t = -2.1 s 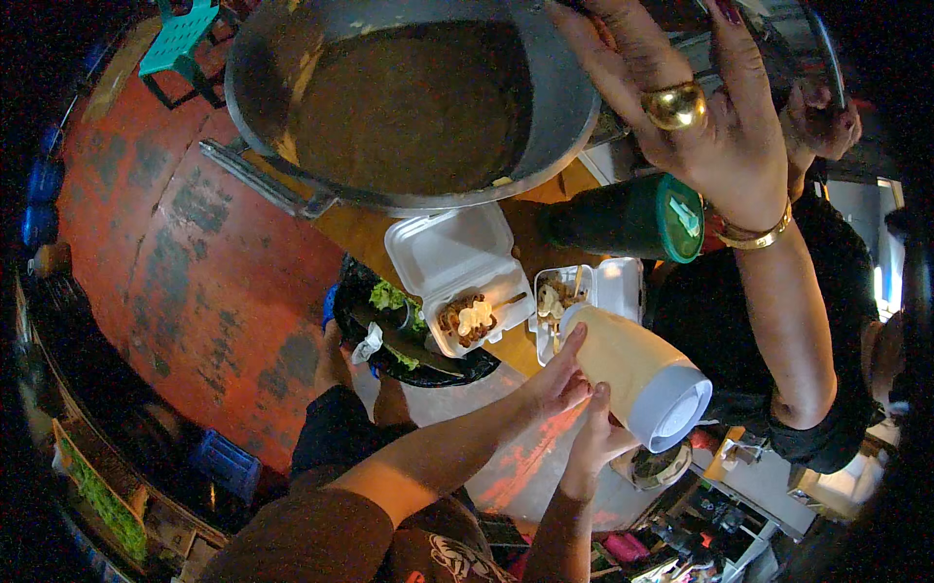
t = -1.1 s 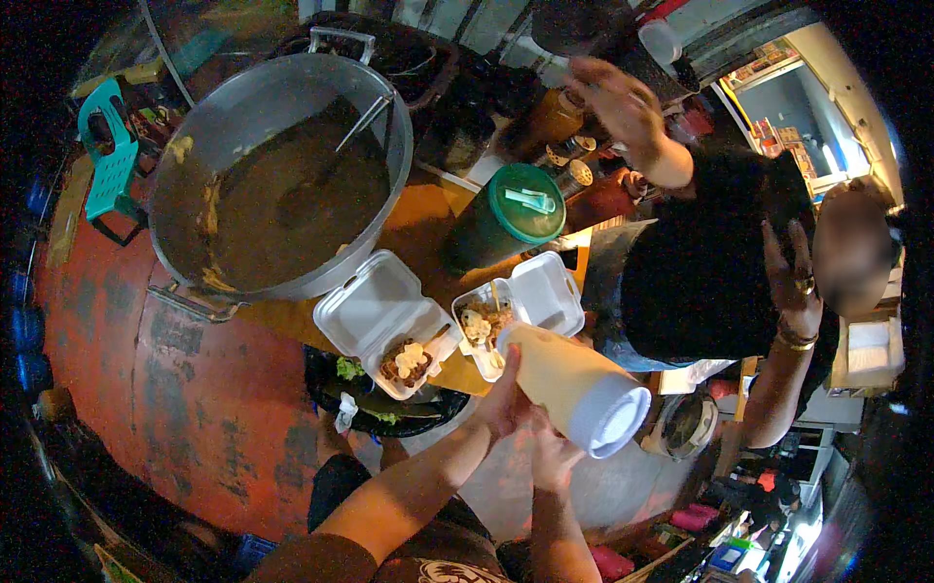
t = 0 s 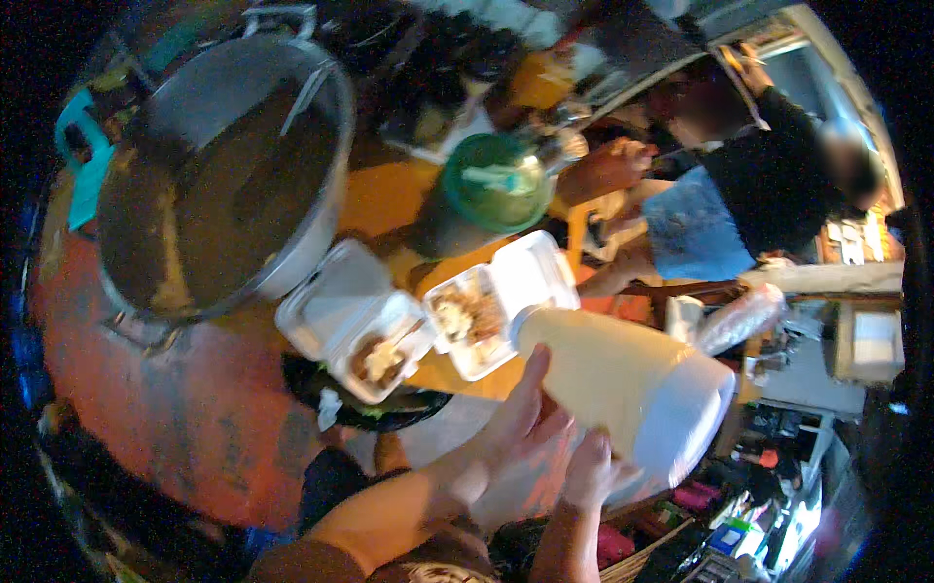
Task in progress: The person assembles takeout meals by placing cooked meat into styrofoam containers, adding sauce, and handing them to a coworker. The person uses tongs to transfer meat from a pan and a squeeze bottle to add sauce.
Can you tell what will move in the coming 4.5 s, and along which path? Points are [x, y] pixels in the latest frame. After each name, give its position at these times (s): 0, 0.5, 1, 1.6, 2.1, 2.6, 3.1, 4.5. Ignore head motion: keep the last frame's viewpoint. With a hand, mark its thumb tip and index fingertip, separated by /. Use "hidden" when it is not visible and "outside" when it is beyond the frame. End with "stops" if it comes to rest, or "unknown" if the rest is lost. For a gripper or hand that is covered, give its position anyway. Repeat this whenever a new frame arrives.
large squeeze bottle of creamy sauce: [625, 391] [779, 452] [603, 373] [582, 362] [576, 342] [583, 349] stops
left hand: [529, 346]/[578, 354] [699, 387]/[728, 372] [509, 306]/[556, 305] [508, 331]/[540, 319] [503, 316]/[532, 313] [513, 319]/[547, 319] [525, 324]/[557, 318] [514, 320]/[542, 315]
right hand: [601, 421]/[633, 393] [751, 508]/[784, 465] [602, 369]/[694, 381] [563, 384]/[669, 384] [573, 361]/[660, 359] [577, 373]/[668, 372] [585, 387]/[627, 360] [575, 361]/[618, 347]

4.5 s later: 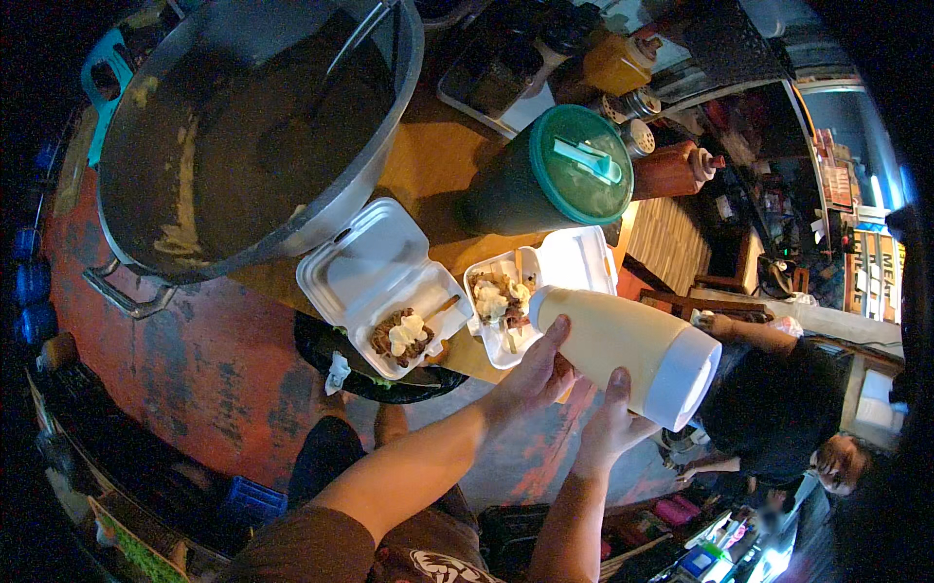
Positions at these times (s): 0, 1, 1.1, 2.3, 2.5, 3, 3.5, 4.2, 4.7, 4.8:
large squeeze bottle of creamy sauce: [628, 353] [625, 373] [631, 376] [601, 365] [610, 346] [629, 346] [622, 349] [363, 421] [217, 357] [188, 314]
left hand: [557, 314]/[585, 313] [551, 337]/[587, 337] [556, 340]/[591, 340] [514, 313]/[564, 313] [522, 305]/[565, 305] [538, 315]/[579, 314] [522, 310]/[577, 306] [340, 502]/[357, 418] [198, 419]/[183, 343] [168, 373]/[148, 299]
right hand: [618, 372]/[661, 363] [607, 395]/[645, 382] [611, 401]/[649, 388] [569, 391]/[625, 371] [579, 374]/[634, 353] [600, 390]/[653, 366] [574, 381]/[654, 358] [393, 518]/[468, 475] [369, 493]/[397, 485] [379, 505]/[403, 503]

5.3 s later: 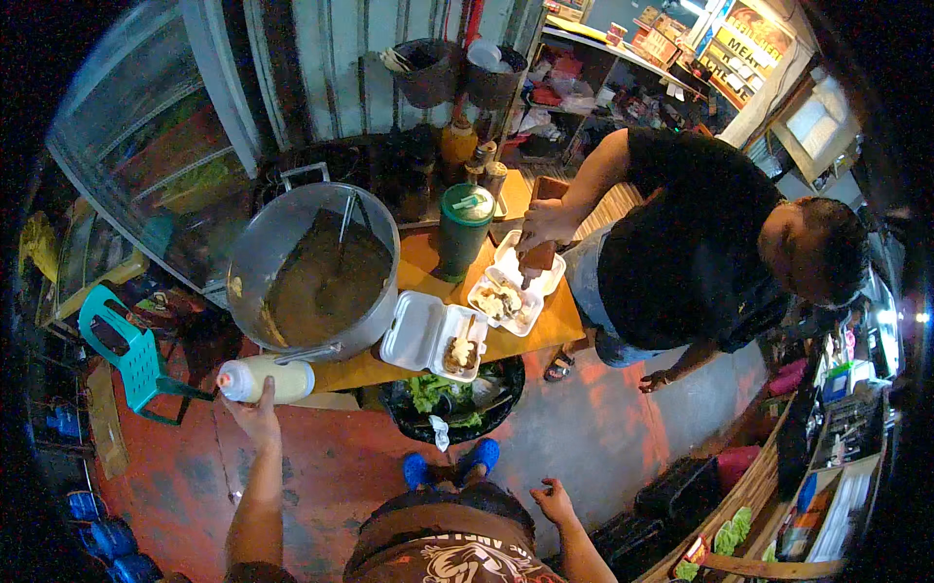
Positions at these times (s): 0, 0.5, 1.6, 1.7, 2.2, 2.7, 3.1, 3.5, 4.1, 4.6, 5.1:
left hand: [267, 382]/[227, 376] [286, 379]/[244, 366] [408, 481]/[404, 469] [421, 478]/[418, 465] [350, 510]/[345, 505] [315, 554]/[312, 548] [238, 563]/[244, 560] [163, 539]/[166, 539] [143, 560]/[149, 563] [129, 559]/[135, 559] outside
right hand: [531, 493]/[548, 482] [538, 528]/[553, 523] [537, 515]/[551, 509] [534, 515]/[548, 509] [501, 445]/[510, 433] [297, 497]/[298, 484] [191, 525]/[189, 518] [130, 513]/[131, 508] [123, 445]/[127, 442] [81, 458]/[82, 458] [90, 523]/[91, 522]

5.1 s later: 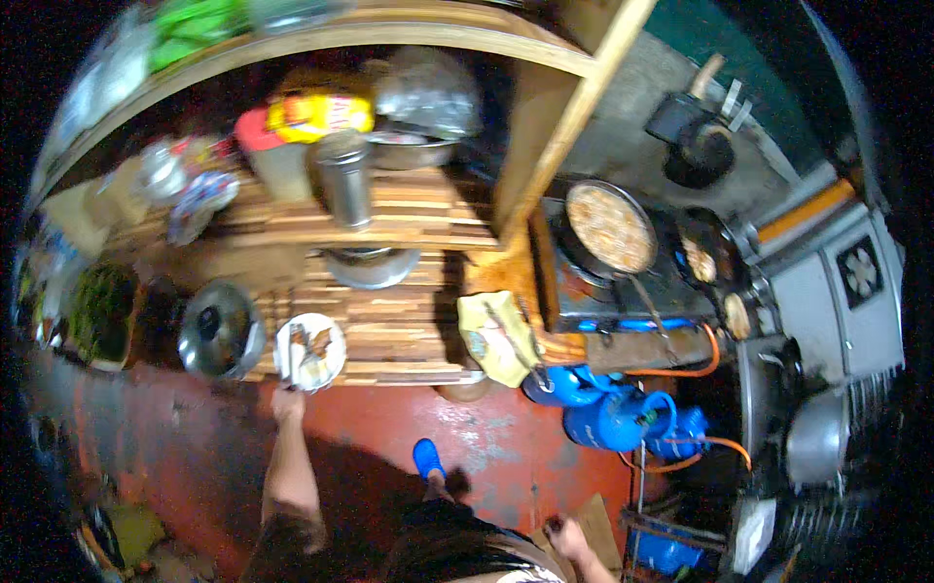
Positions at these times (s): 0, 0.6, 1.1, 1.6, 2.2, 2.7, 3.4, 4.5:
short metal tongs: [506, 332] [553, 341] [750, 356] [741, 295] [752, 280] [735, 281] [731, 294] [755, 306]
grilled meat piece: [696, 258] [696, 258] [696, 258] [696, 258] [715, 256] [699, 248] stops
grilled meat piece: [705, 270] [705, 270] [705, 270] [705, 270] [705, 270] [720, 268] [722, 274] [729, 275]
left hand: [303, 386]/[299, 393] [466, 482]/[460, 480] [439, 441]/[436, 450] [533, 489]/[531, 491] [518, 501]/[517, 505] [509, 512]/[507, 516] [522, 490]/[520, 494] [490, 519]/[487, 521]
right hand: [546, 525]/[551, 521] [542, 385]/[555, 384] [721, 391]/[721, 385] [734, 300]/[736, 313] [745, 283]/[747, 283] [726, 289]/[726, 288] [737, 289]/[738, 298] [745, 315]/[749, 318]

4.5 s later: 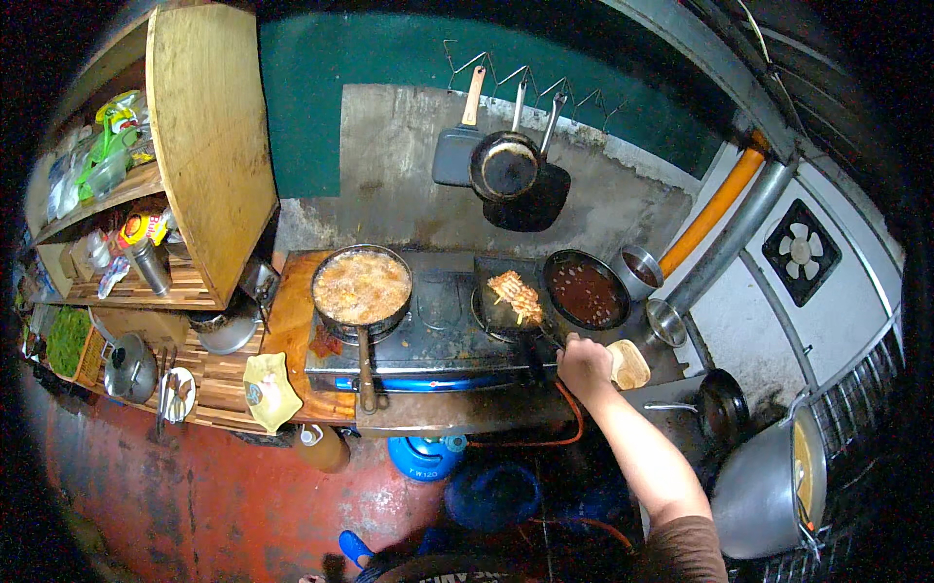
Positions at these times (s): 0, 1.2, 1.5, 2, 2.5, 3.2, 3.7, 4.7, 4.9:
short metal tongs: [550, 331] [271, 433] [237, 462] [223, 427] [235, 411] [230, 386] [410, 489] [301, 481] [286, 478]
long metal tongs: [163, 394] [163, 394] [163, 394] [163, 394] [162, 393] [115, 422] [283, 489] [177, 493] [185, 450]
left hand: [321, 575]/[319, 576] outside outside [208, 560]/[205, 561] [183, 431]/[174, 426] [133, 469]/[138, 463] [263, 531]/[261, 519] [215, 529]/[214, 534] [213, 503]/[210, 506]
right hand: [560, 348]/[571, 351] [289, 462]/[300, 474] [248, 480]/[256, 490] [226, 450]/[232, 459] [238, 439]/[243, 448] [239, 427]/[259, 419] [402, 539]/[408, 545] [382, 519]/[396, 513] [307, 504]/[325, 503]

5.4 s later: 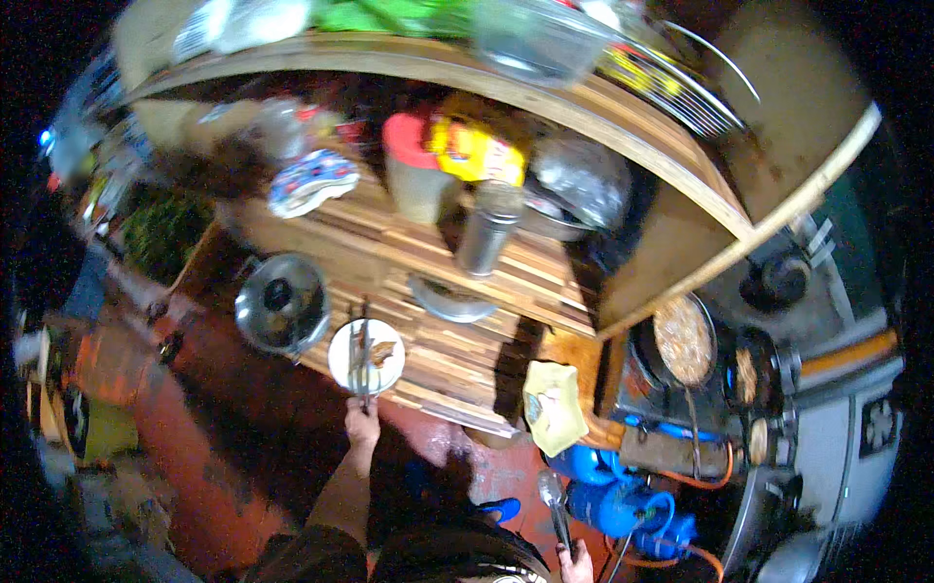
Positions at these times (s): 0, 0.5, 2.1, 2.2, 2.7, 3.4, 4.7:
short metal tongs: [556, 510] [557, 503] [749, 401] [750, 399] [749, 378] [584, 455] [706, 354]
long metal tongs: [359, 357] [369, 373] stops
left hand: [373, 399]/[360, 400] [404, 404]/[384, 394] [487, 535]/[486, 533] [490, 530]/[488, 530] [473, 541]/[466, 534] [442, 545]/[436, 543] [422, 529]/[420, 523]
right hand: [556, 549]/[567, 548] [554, 540]/[563, 542] [746, 414]/[746, 419] [748, 413]/[748, 418] [749, 391]/[746, 399] [595, 488]/[599, 486] [713, 372]/[719, 381]

